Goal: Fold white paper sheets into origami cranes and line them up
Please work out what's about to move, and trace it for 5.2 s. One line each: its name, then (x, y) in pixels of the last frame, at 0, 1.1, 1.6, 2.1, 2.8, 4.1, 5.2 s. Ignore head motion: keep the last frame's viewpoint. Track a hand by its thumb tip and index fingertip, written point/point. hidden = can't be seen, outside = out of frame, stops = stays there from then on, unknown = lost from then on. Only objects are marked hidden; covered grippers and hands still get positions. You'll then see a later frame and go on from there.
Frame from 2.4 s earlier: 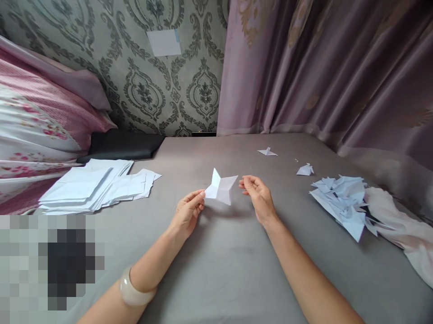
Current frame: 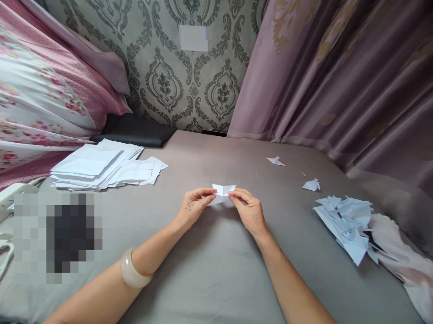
white origami paper: (223, 193) (222, 197) (223, 207) (221, 206) (220, 203) (227, 207) (220, 200)
left hand: (216, 196)/(217, 192) (219, 198)/(220, 196) (222, 201)/(219, 203) (222, 200)/(220, 203) (223, 200)/(218, 192) (228, 209)/(225, 208) (215, 203)/(217, 199)
right hand: (231, 196)/(228, 194) (227, 198)/(224, 196) (226, 200)/(223, 201) (222, 206)/(222, 199) (224, 202)/(221, 198) (227, 198)/(225, 207) (225, 205)/(223, 201)

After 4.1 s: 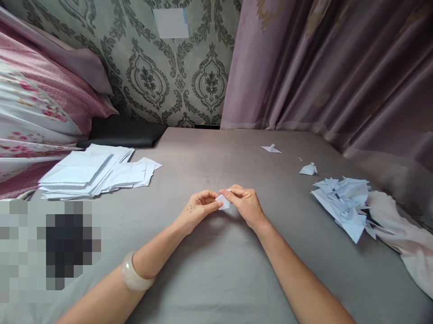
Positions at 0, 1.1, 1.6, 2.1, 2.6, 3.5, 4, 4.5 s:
white origami paper: (223, 201) (217, 194) (217, 195) (216, 197) (217, 196) (217, 198) (218, 197) (221, 196)
left hand: (224, 202)/(222, 201) (212, 197)/(214, 194) (209, 200)/(214, 202) (205, 206)/(213, 205) (206, 206)/(213, 202) (213, 202)/(213, 207) (216, 197)/(212, 196) (222, 198)/(215, 194)
right hand: (223, 191)/(222, 201) (222, 198)/(221, 195) (224, 199)/(218, 201) (229, 205)/(219, 205) (231, 206)/(221, 206) (230, 205)/(221, 206) (221, 201)/(223, 197) (223, 199)/(222, 188)

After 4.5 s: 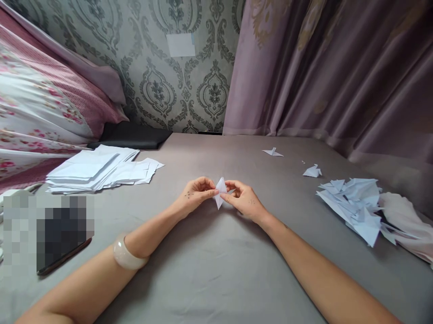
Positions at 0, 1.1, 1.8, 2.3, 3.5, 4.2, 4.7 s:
white origami paper: (221, 192) (220, 201) stops
left hand: (221, 191)/(214, 189) (215, 205)/(216, 205) (216, 199)/(214, 204) (217, 197)/(212, 203) (216, 198)/(213, 198) (217, 198)/(220, 200) (210, 208)/(217, 207)
right hand: (222, 195)/(222, 185) (230, 206)/(223, 205) (225, 197)/(224, 203) (224, 196)/(226, 201) (224, 196)/(228, 200) (229, 203)/(221, 203) (231, 206)/(221, 203)

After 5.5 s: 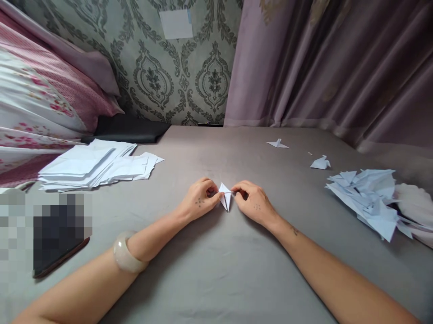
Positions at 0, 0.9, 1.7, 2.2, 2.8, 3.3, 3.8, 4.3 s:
white origami paper: (225, 196) (227, 181) (227, 180) (225, 187) (224, 188) (225, 189) stops
left hand: (221, 194)/(217, 196) (227, 189)/(221, 188) (222, 186)/(219, 174) (226, 191)/(224, 192) (226, 190)/(221, 192) (226, 189)/(220, 188) (226, 190)/(221, 180) (228, 192)/(226, 188)
right hand: (239, 194)/(230, 193) (232, 186)/(230, 185) (234, 187)/(232, 188) (230, 189)/(229, 188) (229, 194)/(221, 190) (227, 190)/(225, 186) (227, 189)/(225, 188) (228, 187)/(227, 188)

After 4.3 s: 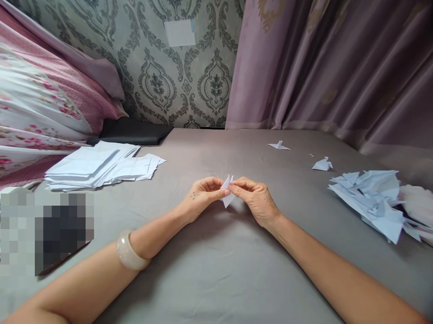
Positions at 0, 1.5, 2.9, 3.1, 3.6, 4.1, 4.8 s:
left hand: (230, 191)/(228, 188) (221, 195)/(223, 197) (221, 193)/(218, 198) (222, 194)/(218, 199) (221, 195)/(218, 198) (218, 197)/(226, 201) (216, 202)/(223, 206)
right hand: (230, 186)/(229, 188) (230, 194)/(228, 196) (229, 195)/(233, 201) (228, 196)/(234, 202) (228, 196)/(235, 202) (231, 197)/(230, 198) (240, 206)/(231, 206)

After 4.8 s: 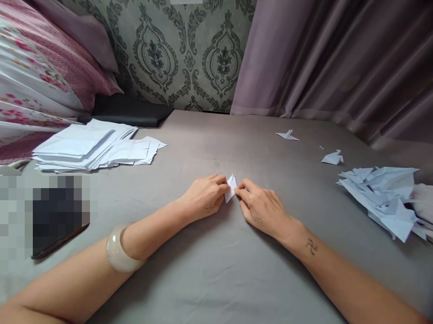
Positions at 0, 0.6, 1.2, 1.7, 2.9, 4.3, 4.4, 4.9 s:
white origami paper: (231, 188) (231, 187) (232, 175) (233, 182) (229, 184) stops
left hand: (222, 192)/(228, 196) (229, 186)/(226, 186) (239, 179)/(233, 169) (229, 178)/(232, 179) (228, 186)/(222, 191) (220, 189)/(230, 192) (218, 192)/(229, 193) (217, 190)/(228, 195)
right hand: (247, 197)/(237, 196) (237, 189)/(239, 190) (243, 177)/(243, 177) (241, 180)/(236, 179) (234, 187)/(238, 193) (236, 186)/(228, 185) stops

